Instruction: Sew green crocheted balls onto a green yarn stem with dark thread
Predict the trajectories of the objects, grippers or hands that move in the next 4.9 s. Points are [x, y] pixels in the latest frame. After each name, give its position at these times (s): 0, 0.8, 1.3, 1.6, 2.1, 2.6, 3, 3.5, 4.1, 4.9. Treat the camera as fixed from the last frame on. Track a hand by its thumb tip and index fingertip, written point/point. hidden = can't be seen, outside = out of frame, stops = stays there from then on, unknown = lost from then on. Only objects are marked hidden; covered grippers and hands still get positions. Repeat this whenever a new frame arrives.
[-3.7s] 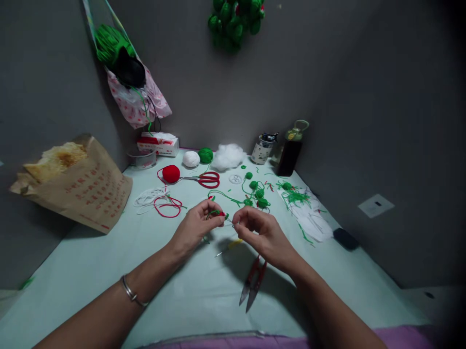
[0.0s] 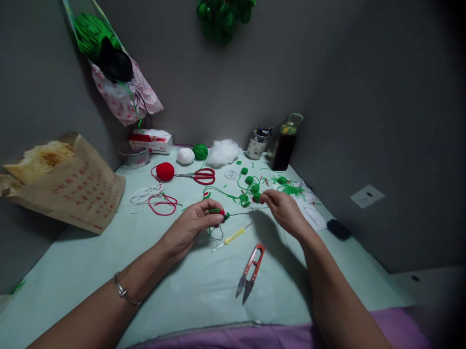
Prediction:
needle with dark thread: [249, 210] [260, 204] [238, 219] [242, 217] [234, 220] [233, 219] [232, 218] [233, 219] [234, 219] [234, 222]
left hand: [226, 217]/[224, 213] [227, 217]/[224, 212] [227, 217]/[225, 214] [228, 216]/[225, 213] [227, 216]/[222, 210] [217, 205]/[215, 199] [220, 206]/[216, 203] [225, 209]/[222, 211] [225, 210]/[222, 213] [218, 218]/[229, 213]
right hand: [257, 195]/[256, 206] [283, 197]/[280, 204] [238, 216]/[236, 227] [245, 205]/[239, 210] [230, 213]/[236, 229] [231, 211]/[234, 222] [230, 211]/[235, 225] [235, 207]/[223, 216] [232, 212]/[230, 223] [232, 212]/[234, 228]

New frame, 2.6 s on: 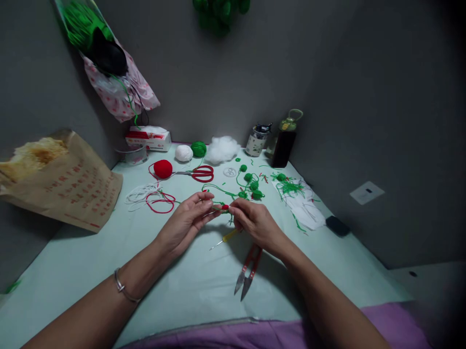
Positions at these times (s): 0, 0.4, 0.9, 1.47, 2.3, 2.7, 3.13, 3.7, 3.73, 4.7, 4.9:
small green and red crocheted piece: [224, 207] [224, 209] [221, 208] [220, 209] [221, 215] [214, 209] [213, 200] [218, 204] [217, 204] [222, 208] [223, 210]
left hand: [215, 202]/[212, 196] [218, 204]/[213, 201] [222, 207]/[219, 209] [223, 207]/[220, 210] [215, 215]/[226, 210] [208, 210]/[217, 205] [217, 202]/[210, 200] [221, 205]/[213, 207] [221, 205]/[213, 207] [222, 207]/[221, 211] [223, 208]/[224, 212]
right hand: [229, 208]/[232, 219] [228, 209]/[234, 222] [233, 205]/[220, 213] [230, 209]/[228, 221] [230, 209]/[232, 226] [227, 221]/[226, 232] [247, 195]/[236, 193] [231, 212]/[230, 217] [231, 211]/[230, 217] [233, 213]/[234, 219] [232, 213]/[233, 219]

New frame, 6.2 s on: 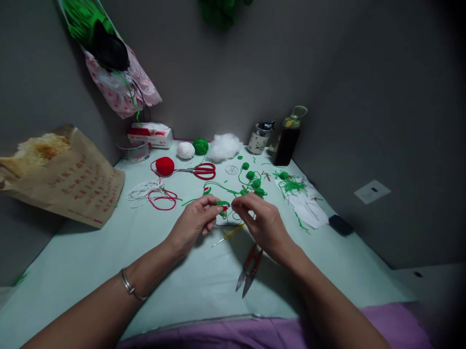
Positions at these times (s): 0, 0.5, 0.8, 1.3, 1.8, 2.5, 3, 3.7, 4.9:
small green and red crocheted piece: [224, 207] [221, 211] [202, 193] [214, 198] [217, 202] [220, 202] [214, 198] [208, 192] [192, 186]
needle with dark thread: [233, 212] [224, 220] [254, 193] [243, 209] [230, 207] [225, 209] [232, 205] [220, 209] [234, 209]
left hand: [225, 206]/[221, 206] [224, 215]/[219, 213] [205, 195]/[200, 193] [215, 199]/[213, 198] [218, 201]/[214, 200] [220, 200]/[217, 200] [215, 198]/[212, 198] [209, 196]/[205, 194] [192, 185]/[192, 178]
right hand: [236, 207]/[232, 208] [230, 217]/[222, 220] [322, 181]/[319, 182] [260, 186]/[255, 176] [237, 202]/[237, 210] [228, 207]/[227, 206] [241, 196]/[238, 201] [223, 213]/[224, 221] [267, 191]/[256, 189]

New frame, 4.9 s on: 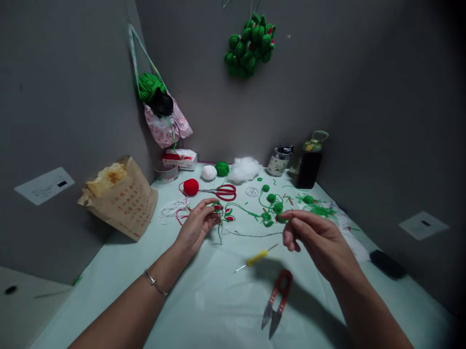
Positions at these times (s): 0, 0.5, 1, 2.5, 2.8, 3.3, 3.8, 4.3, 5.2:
small green and red crocheted piece: [218, 208] [209, 203] [190, 195] [232, 216] [232, 215] [230, 211] [244, 228] [247, 231] [252, 240]
needle with dark thread: [258, 235] [267, 231] hidden [234, 238] [234, 240] [252, 235] [285, 239] [265, 238] [251, 249]
left hand: [218, 208]/[218, 201] [209, 201]/[208, 199] [189, 191]/[188, 190] [233, 213]/[231, 209] [231, 212]/[229, 208] [232, 212]/[227, 208] [235, 232]/[248, 234] [241, 235]/[249, 230] [244, 243]/[258, 244]
right hand: [292, 219]/[280, 216] [306, 228]/[296, 229] unknown

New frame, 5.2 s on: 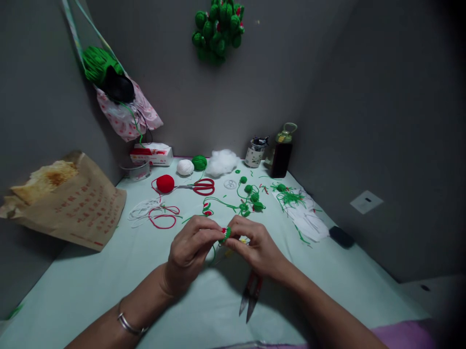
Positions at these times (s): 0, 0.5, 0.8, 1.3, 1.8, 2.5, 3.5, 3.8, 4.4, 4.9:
small green and red crocheted piece: [226, 234] [217, 223] [223, 227] [215, 216] [216, 216] [219, 221] [225, 227] [223, 226] [216, 218] [226, 228]
needle with dark thread: [225, 242] [227, 230] [231, 227] [231, 232] [227, 221] [229, 224] [235, 232] [226, 234] [223, 233] [233, 227]
left hand: [218, 237]/[230, 237] [215, 227]/[218, 224] [215, 229]/[224, 229] [215, 217]/[212, 212] [218, 218]/[213, 215] [220, 224]/[219, 221] [219, 233]/[227, 230] [218, 230]/[224, 227] [216, 221]/[213, 217] [224, 232]/[227, 229]
right hand: [224, 240]/[226, 249] [229, 230]/[227, 236] [235, 223]/[229, 224] [238, 221]/[233, 210] [237, 224]/[231, 226] [237, 226]/[232, 232] [236, 222]/[236, 227] [225, 234]/[225, 234] [225, 235]/[217, 224] [233, 218]/[231, 224]

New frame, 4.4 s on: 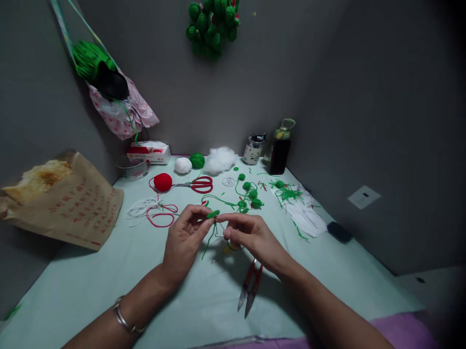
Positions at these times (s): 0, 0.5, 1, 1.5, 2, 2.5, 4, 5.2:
small green and red crocheted piece: [213, 215] [224, 225] [229, 232] [222, 229] [224, 227] [224, 230] [222, 224] [126, 181]
needle with dark thread: [220, 231] [230, 224] [232, 232] [272, 216] [250, 219] [259, 209] [230, 230] [281, 190]
left hand: [213, 219]/[210, 214] [222, 229]/[225, 226] [230, 234]/[228, 230] [223, 226]/[222, 222] [224, 226]/[222, 224] [224, 228]/[221, 227] [219, 215]/[222, 220] [135, 181]/[127, 183]
right hand: [222, 232]/[214, 222] [230, 216]/[228, 222] [229, 221]/[230, 224] [312, 178]/[314, 177] [249, 206]/[249, 213] [276, 201]/[272, 203] [228, 224]/[223, 224] [366, 190]/[366, 187]

